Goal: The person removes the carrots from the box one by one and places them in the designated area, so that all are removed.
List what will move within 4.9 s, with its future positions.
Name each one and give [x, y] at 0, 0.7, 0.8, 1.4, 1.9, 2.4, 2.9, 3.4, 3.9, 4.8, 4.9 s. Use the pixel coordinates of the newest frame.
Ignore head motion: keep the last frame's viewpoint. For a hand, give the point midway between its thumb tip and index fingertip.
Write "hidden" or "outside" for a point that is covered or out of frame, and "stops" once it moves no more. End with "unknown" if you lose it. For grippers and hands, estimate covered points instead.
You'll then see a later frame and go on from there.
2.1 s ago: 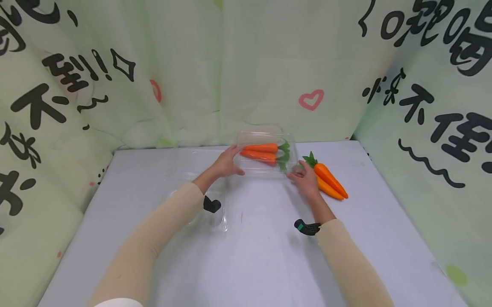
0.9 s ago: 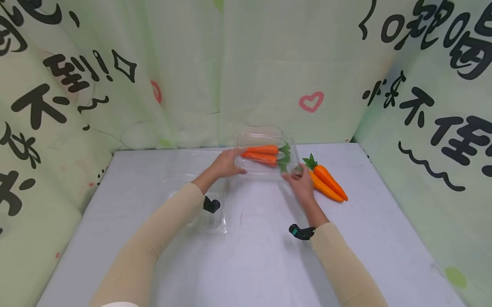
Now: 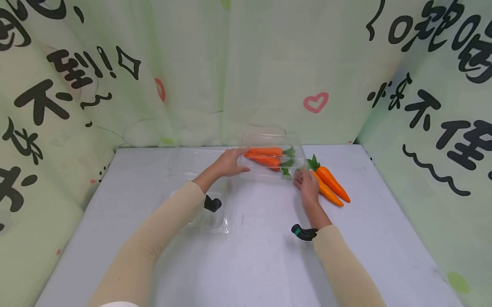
clear plastic clamshell box: [271, 154] [275, 158] [275, 159] [274, 161] [270, 163] [268, 166] stops
red-orange toy carrot: [268, 162] [269, 165] [269, 167] [267, 173] [268, 179] [267, 184] [266, 186] [266, 186] [266, 187] [267, 183] [267, 182]
red-orange toy carrot: [268, 152] [270, 158] [269, 159] [268, 167] [268, 173] [266, 179] [271, 185] stops
left hand: [257, 159] [258, 142] [258, 142] [253, 142] [251, 145] [250, 154] [249, 160] [249, 164] stops
right hand: [305, 169] [306, 173] [307, 174] [307, 180] [309, 185] [310, 188] [301, 172] [283, 182] [279, 189] [282, 185] [282, 184]

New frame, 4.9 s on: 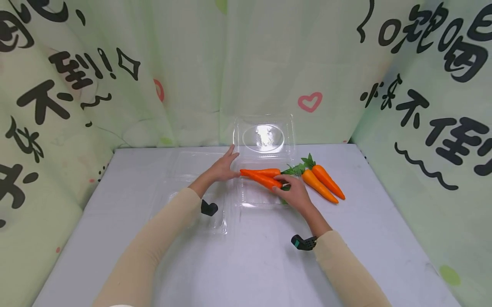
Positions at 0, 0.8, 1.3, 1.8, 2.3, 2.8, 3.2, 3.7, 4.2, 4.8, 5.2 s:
clear plastic clamshell box: [264, 167] [264, 169] [265, 173] [267, 175] [267, 178] [266, 182] stops
red-orange toy carrot: [264, 180] [265, 178] [271, 174] [287, 172] [300, 171] [312, 181] [316, 186] [315, 196] stops
right hand: [279, 182] [280, 181] [287, 180] [300, 177] [314, 177] [325, 185] [328, 191] [328, 194] [321, 182] [303, 177] [292, 177]

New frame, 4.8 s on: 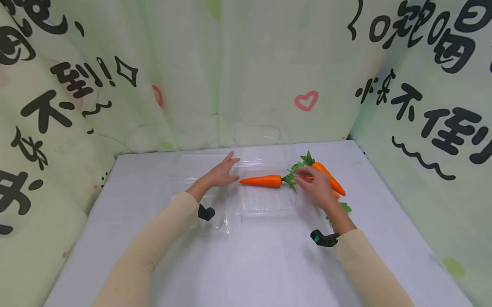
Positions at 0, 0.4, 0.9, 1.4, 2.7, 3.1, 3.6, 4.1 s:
red-orange toy carrot: [264, 181] [264, 181] [264, 181] [262, 182] [298, 155] [315, 160] [322, 172] [324, 180]
right hand: [301, 175] [291, 175] [283, 177] [279, 182] [309, 164] [326, 168] [334, 179] [337, 184]

